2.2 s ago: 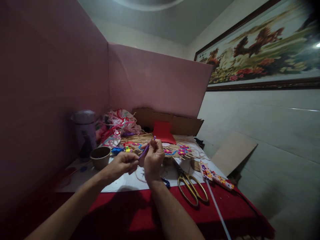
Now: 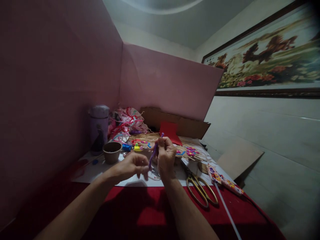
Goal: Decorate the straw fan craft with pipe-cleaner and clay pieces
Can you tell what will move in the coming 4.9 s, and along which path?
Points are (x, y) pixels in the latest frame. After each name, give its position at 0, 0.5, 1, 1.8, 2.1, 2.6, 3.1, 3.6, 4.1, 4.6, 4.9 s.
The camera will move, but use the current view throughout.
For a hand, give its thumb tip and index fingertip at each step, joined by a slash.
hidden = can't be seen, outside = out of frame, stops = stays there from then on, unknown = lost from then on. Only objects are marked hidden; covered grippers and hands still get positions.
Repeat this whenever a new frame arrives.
purple pipe cleaner: (154, 151) (142, 153) (144, 151) (147, 151) (156, 145) (155, 140) (160, 141) (162, 141) (160, 143) (150, 151) (140, 156)
left hand: (152, 168)/(151, 169) (148, 156)/(146, 161) (144, 150)/(148, 160) (146, 155)/(145, 162) (148, 159)/(147, 167) (150, 156)/(149, 165) (152, 157)/(155, 159) (152, 157)/(154, 158) (152, 158)/(152, 163) (146, 149)/(146, 157) (141, 143)/(140, 147)
right hand: (159, 138)/(156, 145) (148, 143)/(147, 148) unknown

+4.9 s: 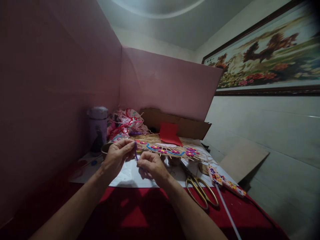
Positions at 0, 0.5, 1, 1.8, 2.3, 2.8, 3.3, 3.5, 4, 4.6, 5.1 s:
purple pipe cleaner: (136, 155) (146, 174) (148, 176) (145, 158) (143, 156) (142, 156) (143, 156) (142, 156) (142, 152) stops
left hand: (137, 143)/(136, 147) (141, 148)/(141, 151) (141, 149)/(141, 153) (144, 151)/(142, 152) (143, 153)/(141, 156) (141, 159)/(141, 160) (146, 152)/(143, 159) (145, 154)/(143, 160) (144, 149)/(142, 156) (144, 154)/(141, 156) (143, 150)/(139, 154)
right hand: (137, 161)/(140, 165) (136, 158)/(138, 160) (139, 155)/(142, 158) (144, 151)/(145, 153) (143, 153)/(143, 156) (146, 160)/(142, 157) (148, 158)/(143, 155) (147, 157)/(143, 155) (144, 157)/(141, 159) stops

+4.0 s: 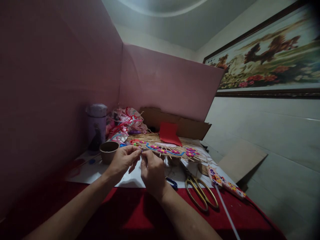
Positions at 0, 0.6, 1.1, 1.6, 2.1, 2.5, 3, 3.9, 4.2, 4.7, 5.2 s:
left hand: (144, 149)/(141, 156) (144, 154)/(140, 156) (143, 149)/(139, 154) (143, 153)/(140, 157) (142, 149)/(143, 149) (143, 154)/(141, 155) (142, 151)/(143, 150) (144, 153)/(143, 152) (143, 154)/(140, 157) (142, 150)/(141, 149) (143, 152)/(138, 155)

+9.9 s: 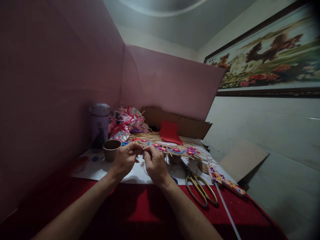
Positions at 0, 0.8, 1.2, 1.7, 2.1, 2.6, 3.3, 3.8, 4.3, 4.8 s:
left hand: (145, 150)/(144, 150) (144, 149)/(142, 150) (145, 152)/(145, 150) (143, 152)/(145, 151) (141, 150)/(145, 151) (139, 149)/(142, 153) (145, 147)/(144, 148) (144, 147)/(143, 149) (145, 147)/(142, 151) (144, 154)/(142, 156)

